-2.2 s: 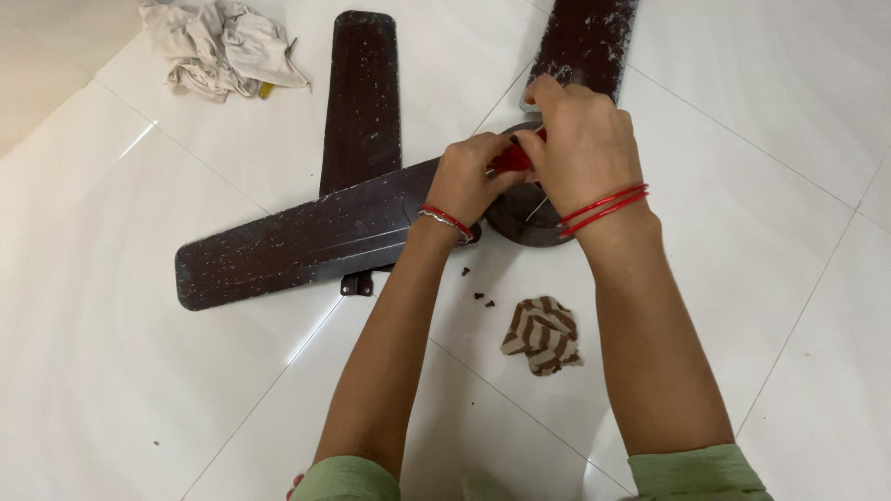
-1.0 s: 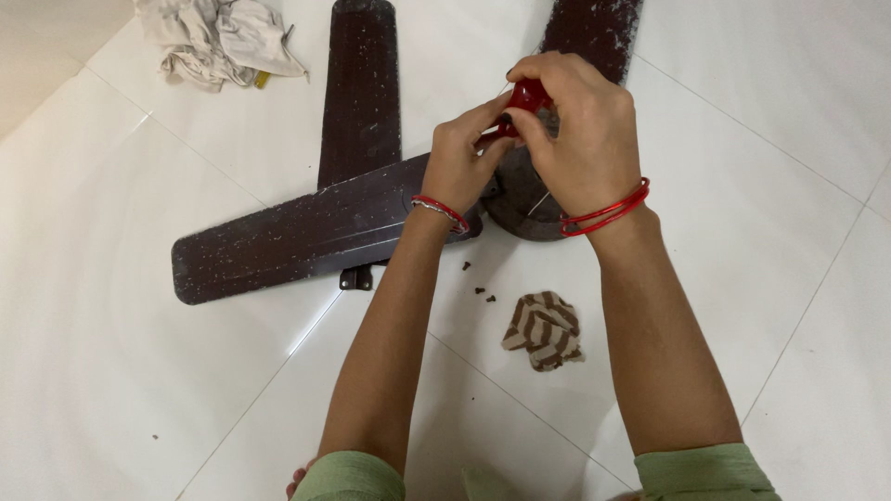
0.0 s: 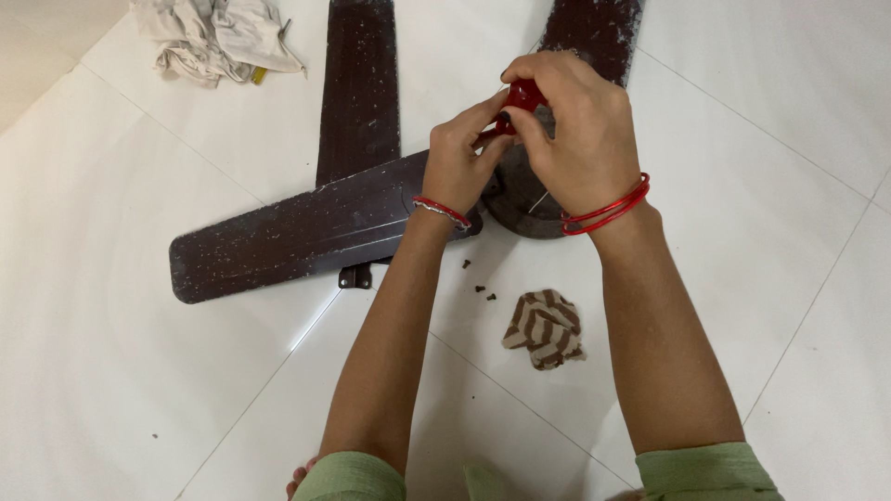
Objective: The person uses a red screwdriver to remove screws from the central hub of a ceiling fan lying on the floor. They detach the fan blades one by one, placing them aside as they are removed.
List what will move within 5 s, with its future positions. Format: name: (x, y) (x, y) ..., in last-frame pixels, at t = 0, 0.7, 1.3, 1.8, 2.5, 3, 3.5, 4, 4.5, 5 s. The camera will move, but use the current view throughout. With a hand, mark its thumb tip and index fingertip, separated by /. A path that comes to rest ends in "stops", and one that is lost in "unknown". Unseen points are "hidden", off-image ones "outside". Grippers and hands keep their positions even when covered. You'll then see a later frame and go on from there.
red-handled screwdriver: (514, 113) (527, 112) (533, 110) (536, 110) (539, 114) (538, 116) (534, 115) (527, 106) (516, 128) (503, 136)
left hand: (511, 136)/(512, 89) (515, 136)/(524, 90) (518, 136)/(528, 110) (517, 137)/(526, 108) (528, 137)/(537, 109) (528, 139)/(539, 110) (526, 138)/(535, 110) (521, 145)/(521, 77) (526, 147)/(526, 87) (512, 147)/(510, 106)
right hand: (511, 106)/(512, 71) (516, 99)/(542, 74) (520, 92)/(556, 72) (526, 89)/(564, 74) (534, 85)/(577, 70) (536, 80)/(576, 67) (532, 82)/(575, 71) (525, 92)/(535, 60) (504, 99)/(523, 42) (513, 88)/(490, 36)

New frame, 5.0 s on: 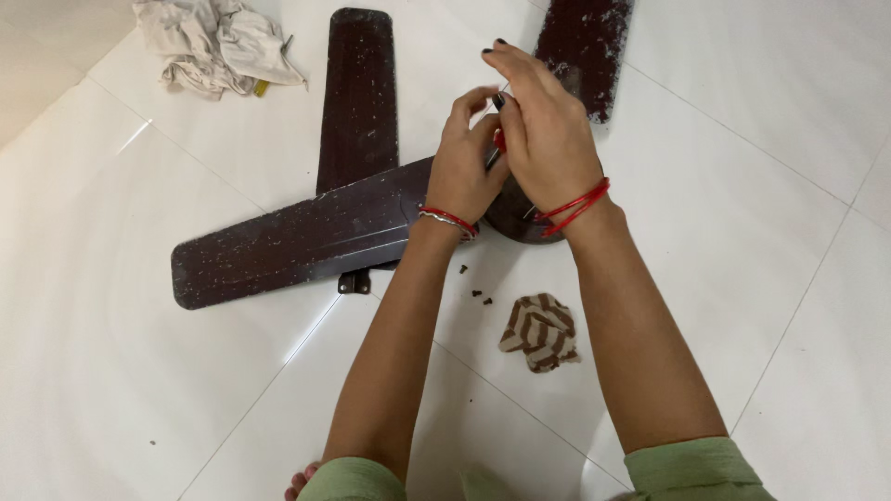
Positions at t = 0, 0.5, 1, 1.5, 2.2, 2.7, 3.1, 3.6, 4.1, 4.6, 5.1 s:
red-handled screwdriver: (500, 141) (485, 134) (472, 128) (458, 122) (350, 121) (365, 105) (402, 124) (502, 139) (519, 138) (485, 173) (454, 173)
dark brown fan blade: (320, 234) (320, 234) (320, 234) (320, 234) (320, 234) (320, 234) (320, 234) (342, 219) (326, 195) (427, 150) (381, 134)
round ceiling fan hub: (523, 203) (523, 203) (523, 203) (523, 203) (523, 203) (523, 203) (523, 203) (523, 203) (545, 156) (552, 167) (552, 167)
left hand: (509, 151)/(508, 111) (515, 154)/(511, 119) (508, 160)/(509, 144) (482, 128)/(465, 100) (383, 102)/(357, 91) (398, 89)/(373, 76) (428, 108)/(406, 96) (412, 234)/(441, 259) (424, 195)/(422, 192) (401, 211)/(394, 211) (322, 194)/(332, 188)
right hand: (509, 94)/(487, 44) (487, 102)/(517, 69) (481, 115)/(488, 79) (501, 120)/(502, 65) (492, 171)/(487, 173) (478, 279)/(474, 283) (471, 217)/(485, 189) (494, 190)/(501, 197) (506, 186)/(509, 195) (479, 204)/(465, 206) (451, 212)/(449, 216)

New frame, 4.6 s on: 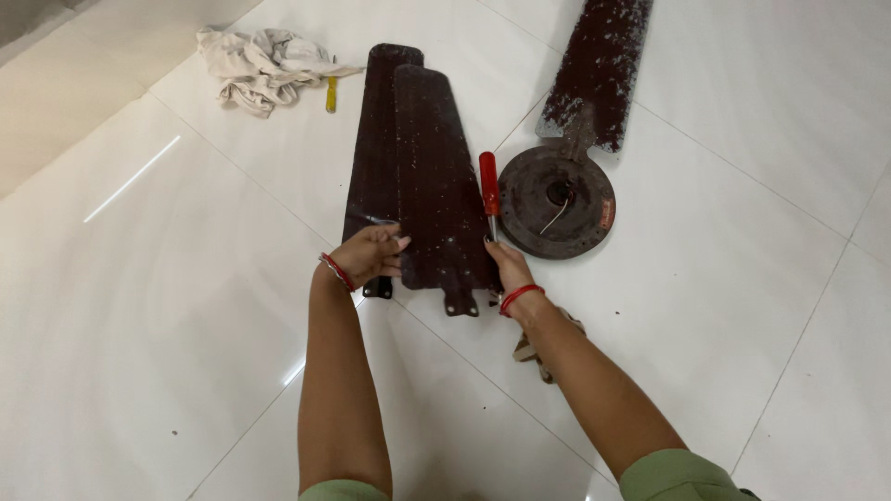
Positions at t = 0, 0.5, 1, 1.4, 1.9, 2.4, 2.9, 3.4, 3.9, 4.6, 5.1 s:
red-handled screwdriver: (491, 206) (462, 205) (628, 154) (607, 154) (633, 163) (639, 165) (607, 120) (572, 142) (575, 151) (574, 160) (588, 162)
dark brown fan blade: (437, 185) (395, 168) (358, 159) stops
fan blade with heavily chipped paint: (600, 67) (600, 67) (602, 70) (566, 66) (344, 185) (342, 223) (365, 314) (345, 301) stops
left hand: (410, 239)/(404, 239) (336, 222)/(345, 216) (428, 165)/(396, 145) (508, 186)/(475, 198) (562, 235)/(497, 233) (460, 229)/(425, 188) (479, 279)/(424, 245) (479, 293)/(441, 227) (465, 291)/(449, 224) (458, 296)/(451, 227) (462, 290)/(452, 227)
right hand: (485, 236)/(471, 237) (458, 241)/(456, 245) (548, 191)/(589, 193) (537, 195)/(579, 194) (565, 205)/(611, 198) (577, 207)/(610, 207) (575, 168)/(571, 154) (552, 172)/(548, 164) (557, 177)/(554, 164) (553, 186)/(556, 175) (561, 185)/(568, 174)

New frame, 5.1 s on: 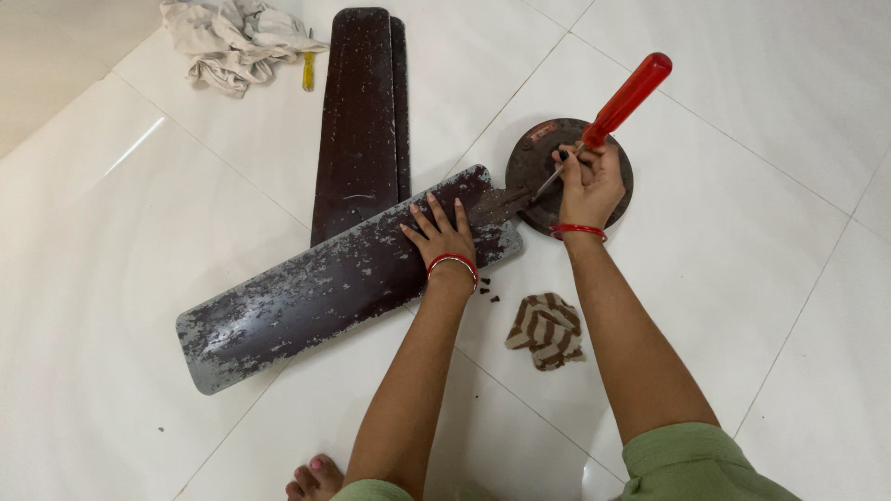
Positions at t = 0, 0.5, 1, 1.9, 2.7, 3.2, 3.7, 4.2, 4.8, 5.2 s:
red-handled screwdriver: (599, 129) (591, 135) (589, 136) (589, 151) (575, 135) (599, 129) (582, 167) (575, 167) (578, 177) (563, 166)
fan blade with heavily chipped paint: (345, 278) (348, 278) (348, 278) (345, 279) (342, 284) (342, 284) (361, 318) (360, 323) (351, 296) (344, 289)
left hand: (462, 263)/(453, 198) (462, 267)/(454, 198) (462, 263)/(454, 199) (463, 263)/(453, 198) (589, 150)/(582, 71) (620, 144)/(607, 103) (499, 283)/(481, 201) (493, 270)/(485, 207) (503, 282)/(487, 194) (568, 189)/(565, 140)
right hand: (569, 154)/(578, 143) (568, 157)/(573, 136) (565, 158)/(570, 138) (564, 170)/(569, 153) (553, 174)/(551, 149) (693, 68)/(665, 48) (620, 108)/(619, 115) (611, 89)/(597, 134) (621, 112)/(612, 159) (571, 123)/(578, 50)

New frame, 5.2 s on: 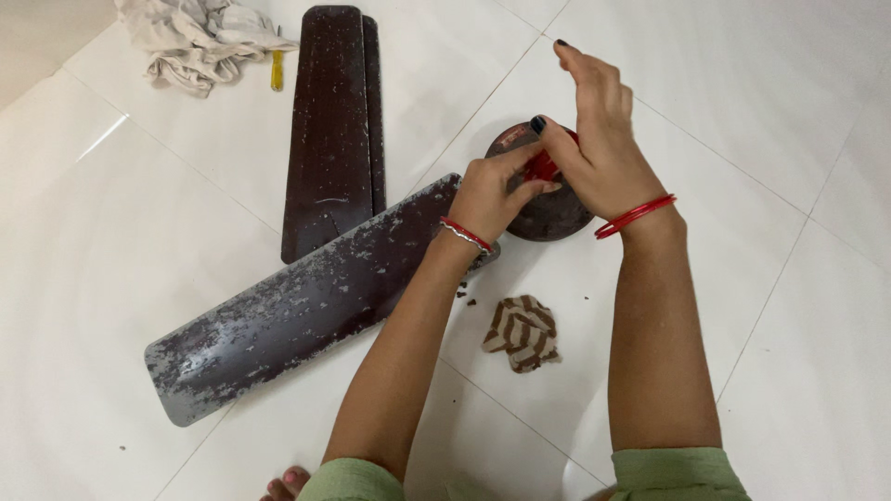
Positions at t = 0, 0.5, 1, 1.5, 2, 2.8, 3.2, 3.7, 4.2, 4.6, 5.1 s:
left hand: (546, 188)/(544, 138) (537, 186)/(544, 147) (537, 187)/(551, 139) (542, 197)/(547, 150) (538, 188)/(535, 125) (532, 193)/(541, 150) (531, 189)/(543, 143) (532, 188)/(542, 145) (529, 189)/(543, 148) (539, 193)/(543, 141) (536, 186)/(528, 150)
right hand: (549, 123)/(557, 49) (538, 151)/(517, 149) (542, 162)/(516, 156) (543, 154)/(532, 144) (552, 137)/(534, 125) (540, 160)/(545, 148) (541, 156)/(552, 151) (535, 159)/(548, 150) (538, 157)/(548, 150) (549, 157)/(544, 153) (530, 171)/(527, 160)

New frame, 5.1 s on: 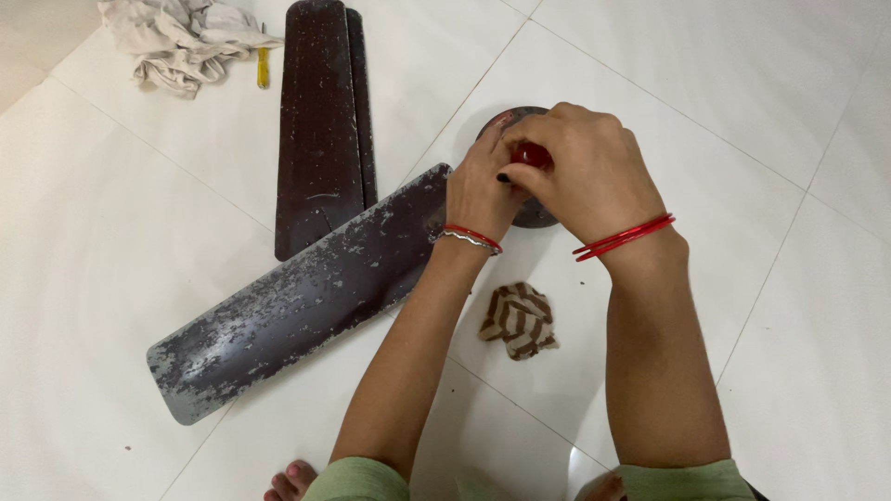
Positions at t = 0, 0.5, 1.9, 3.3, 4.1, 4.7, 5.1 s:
red-handled screwdriver: (528, 156) (534, 155) (519, 166) (524, 157) (529, 160) (447, 129) (445, 134)
left hand: (530, 179)/(521, 143) (533, 183)/(530, 140) (522, 186)/(520, 147) (522, 186)/(518, 147) (534, 184)/(535, 133) (468, 134)/(450, 104) (464, 136)/(447, 108)
right hand: (521, 165)/(518, 153) (520, 163)/(534, 146) (515, 176)/(505, 148) (512, 162)/(512, 124) (534, 151)/(534, 129) (518, 180)/(502, 168) (495, 245)/(484, 238)

